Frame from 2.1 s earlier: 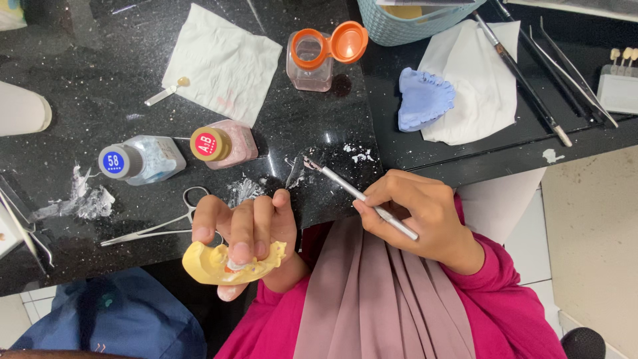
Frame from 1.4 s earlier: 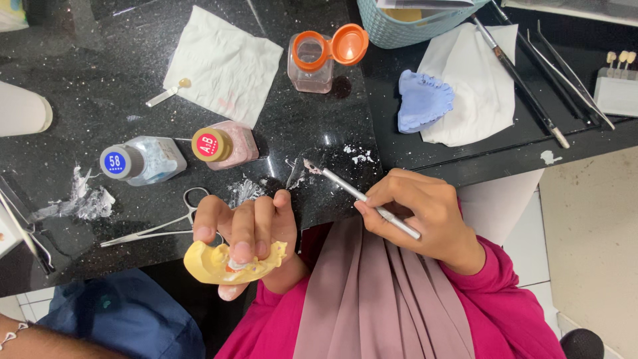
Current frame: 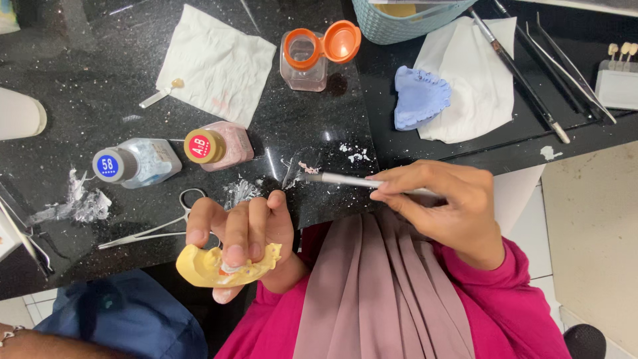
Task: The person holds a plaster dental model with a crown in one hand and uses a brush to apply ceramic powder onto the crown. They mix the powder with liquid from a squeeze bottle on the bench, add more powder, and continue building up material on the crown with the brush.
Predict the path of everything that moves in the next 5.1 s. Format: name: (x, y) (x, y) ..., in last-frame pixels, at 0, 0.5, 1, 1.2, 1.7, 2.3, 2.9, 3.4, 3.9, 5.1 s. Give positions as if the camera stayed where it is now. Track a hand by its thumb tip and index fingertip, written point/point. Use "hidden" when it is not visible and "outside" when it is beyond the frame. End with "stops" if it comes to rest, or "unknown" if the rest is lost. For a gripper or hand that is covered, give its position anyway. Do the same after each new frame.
silver craft knife: (367, 183) (374, 149) (357, 143) (349, 141) (338, 146) (338, 147) (338, 139) (337, 144) (337, 145) (348, 144)
right hand: (379, 192)/(387, 182) (381, 149)/(378, 139) (358, 146)/(358, 130) (354, 143)/(355, 129) (347, 141)/(350, 129) (346, 142)/(349, 131) (337, 141)/(339, 126) (344, 136)/(351, 127) (342, 142)/(352, 131) (351, 145)/(352, 133)

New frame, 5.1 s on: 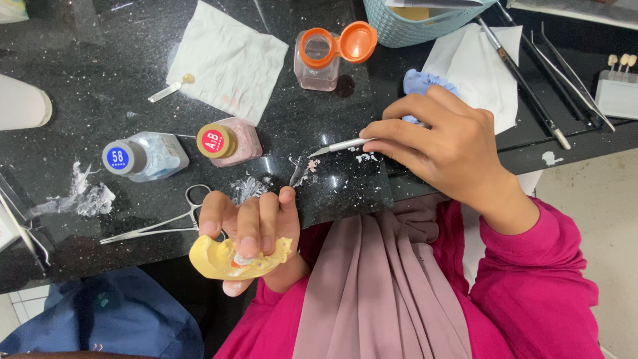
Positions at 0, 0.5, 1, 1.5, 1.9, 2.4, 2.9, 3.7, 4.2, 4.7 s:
silver craft knife: (365, 141) (368, 159) (367, 166) (364, 165) (364, 167) (365, 172) (352, 125) (308, 131) stops
white squeeze bottle: hidden hidden hidden hidden hidden hidden hidden (205, 1) (205, 1) (398, 58)
left hand: (239, 294)/(213, 230) (238, 293)/(213, 230) (237, 293)/(212, 231) (238, 293)/(212, 230) (240, 291)/(214, 231) (239, 295)/(211, 232) (237, 292)/(214, 230) (229, 287)/(215, 225) (224, 289)/(215, 224) (230, 287)/(209, 226)
right hand: (366, 143)/(368, 130) (378, 165)/(368, 149) (385, 175)/(366, 155) (392, 179)/(364, 155) (379, 178)/(364, 156) (375, 184)/(364, 166) (371, 134)/(355, 122) (361, 58)/(350, 28) unknown

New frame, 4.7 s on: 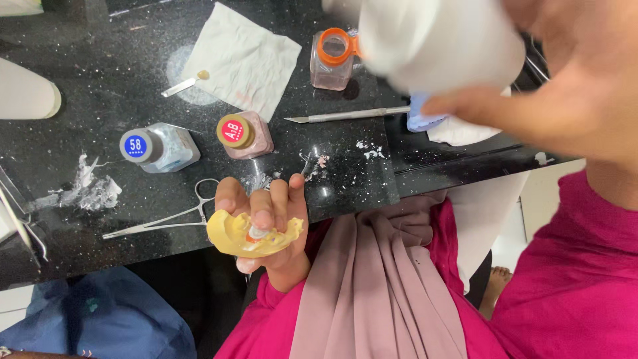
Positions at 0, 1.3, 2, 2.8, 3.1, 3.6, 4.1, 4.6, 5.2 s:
silver craft knife: (351, 115) (351, 115) (351, 115) (351, 115) (351, 115) (351, 115) (351, 115) (337, 112) (366, 139)
white squeeze bottle: (429, 42) (379, 122) (376, 118) (397, 98) (363, 63) (309, 7) stops
right hand: (426, 118)/(422, 29) (397, 139)/(363, 104) (394, 130)/(360, 100) (397, 128)/(378, 68) unknown

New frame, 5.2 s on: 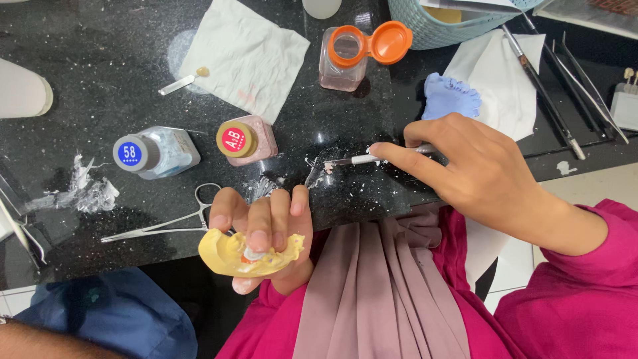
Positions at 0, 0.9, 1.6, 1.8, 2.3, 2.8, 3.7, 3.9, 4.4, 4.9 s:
silver craft knife: (379, 157) (382, 159) (384, 160) (385, 170) (385, 177) (385, 180) (389, 184) (387, 179) (407, 185) (411, 213)
right hand: (414, 158)/(379, 144) (401, 166)/(367, 153) (405, 167)/(370, 155) (402, 172)/(370, 163) (400, 179)/(372, 170) (400, 181)/(372, 174) (409, 185)/(375, 181) (409, 182)/(376, 179) (442, 193)/(401, 176) (442, 227)/(404, 203)

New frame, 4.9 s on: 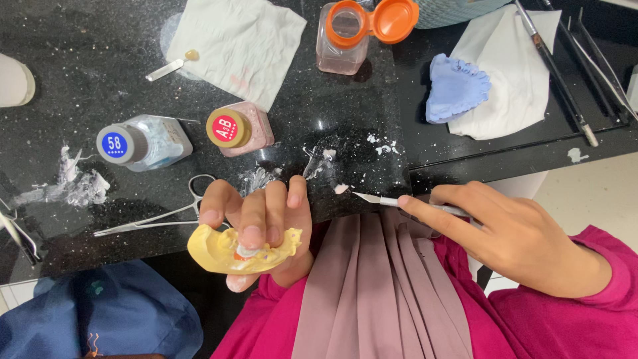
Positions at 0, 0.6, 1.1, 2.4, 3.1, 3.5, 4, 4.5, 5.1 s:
yellow plaster dental model with crown: (242, 252) (242, 252) (242, 251) (238, 247) (248, 250) (246, 249) (242, 250) (261, 241) (267, 241)
silver craft knife: (415, 205) (416, 200) (383, 116) (345, 94) stops
black-handled brush: (554, 72) (554, 72) (554, 72) outside outside (624, 160) (521, 204) (507, 236) (495, 230)
left hand: (240, 290)/(215, 220) (239, 290)/(215, 222) (234, 291)/(217, 223) (237, 286)/(229, 229) (245, 286)/(236, 227) (247, 284)/(231, 225) (249, 283)/(228, 226) (260, 279)/(240, 216) (266, 278)/(243, 213)
right hand: (448, 220)/(408, 195) (444, 217)/(409, 193) (427, 138)/(390, 121) outside outside outside (624, 233)/(580, 216) (512, 261)/(496, 223) (460, 222)/(492, 216)

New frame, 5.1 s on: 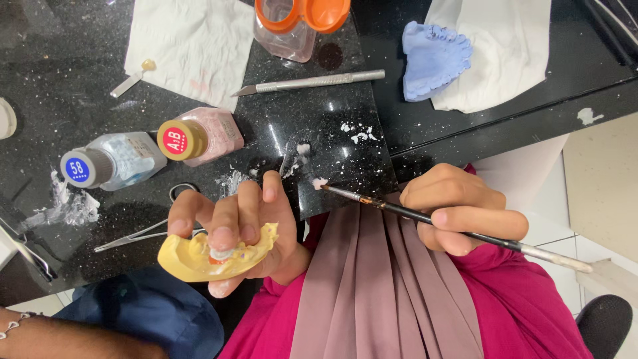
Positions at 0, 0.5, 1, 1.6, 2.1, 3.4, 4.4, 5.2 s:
yellow plaster dental model with crown: (216, 257) (216, 257) (217, 258) (308, 239) (441, 231) (519, 224) (516, 222) (512, 222)
black-handled brush: (454, 227) (441, 217) (473, 187) (540, 173) outside outside outside outside
left hand: (218, 295)/(188, 232) (218, 295)/(187, 231) (223, 293)/(191, 231) (319, 272)/(277, 212) (445, 267)/(419, 187) (520, 256)/(502, 179) (517, 253)/(499, 178) (513, 253)/(497, 177)
right hand: (419, 220)/(453, 211) (434, 225)/(449, 203) (526, 200)/(490, 167) (633, 162)/(559, 155) outside outside (591, 247)/outside (582, 257)/outside

